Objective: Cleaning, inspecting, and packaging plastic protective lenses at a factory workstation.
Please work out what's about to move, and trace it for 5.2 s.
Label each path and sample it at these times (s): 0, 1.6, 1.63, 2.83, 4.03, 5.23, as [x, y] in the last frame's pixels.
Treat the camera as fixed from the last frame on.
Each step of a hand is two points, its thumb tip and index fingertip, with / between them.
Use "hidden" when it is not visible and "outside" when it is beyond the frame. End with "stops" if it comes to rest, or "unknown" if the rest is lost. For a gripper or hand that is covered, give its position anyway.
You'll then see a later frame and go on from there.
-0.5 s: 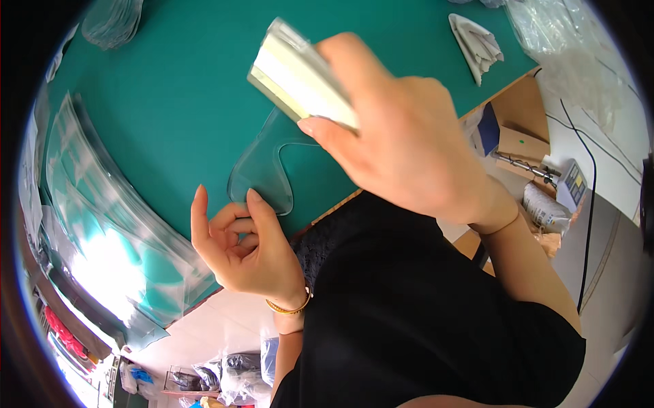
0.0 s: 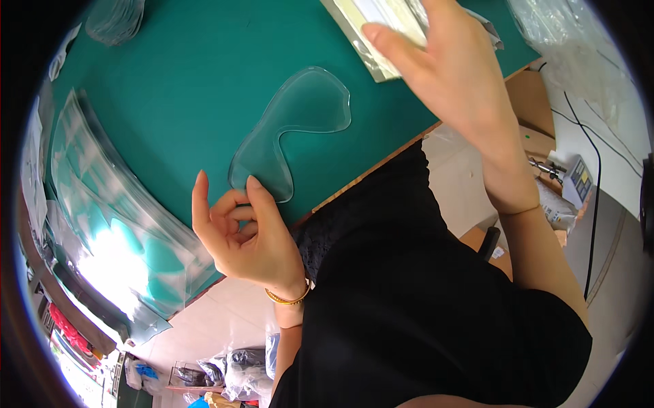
yellow-green striped scraper card: [376, 29] [240, 107] [241, 105] [223, 142] [389, 23] [389, 23]
clear plastic goggle lens: [278, 117] [256, 169] [257, 169] [262, 204] hidden hidden
clear plastic goggle lens: hidden hidden hidden hidden outside [246, 122]
white wiping cloth: [488, 31] [488, 31] [488, 31] [488, 31] [488, 31] [251, 181]
left hand: [252, 180]/[200, 175] [239, 205]/[194, 193] [239, 207]/[194, 194] [222, 249]/[182, 231] unknown
right hand: [376, 33]/[406, 9] [265, 116]/[273, 80] [264, 114]/[272, 80] [244, 161]/[252, 117] unknown

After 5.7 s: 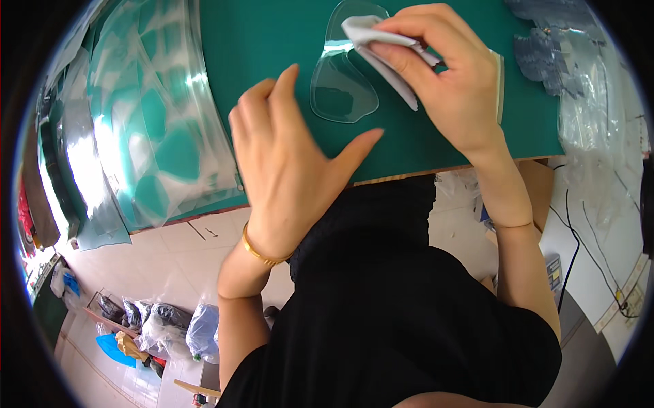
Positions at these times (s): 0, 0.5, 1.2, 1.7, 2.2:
clear plastic goggle lens: [339, 53] [367, 91] [387, 78] [342, 108] [366, 94]
white wiping cloth: [380, 49] [418, 87] [319, 125] [365, 86] [419, 122]
left hand: [361, 132]/[298, 69] [332, 153]/[309, 82] [334, 151]/[310, 97] [328, 152]/[308, 98] [328, 157]/[301, 102]
right hand: [388, 58]/[389, 23] [420, 87]/[426, 74] [345, 138]/[342, 126] [363, 94]/[372, 84] [421, 119]/[431, 113]

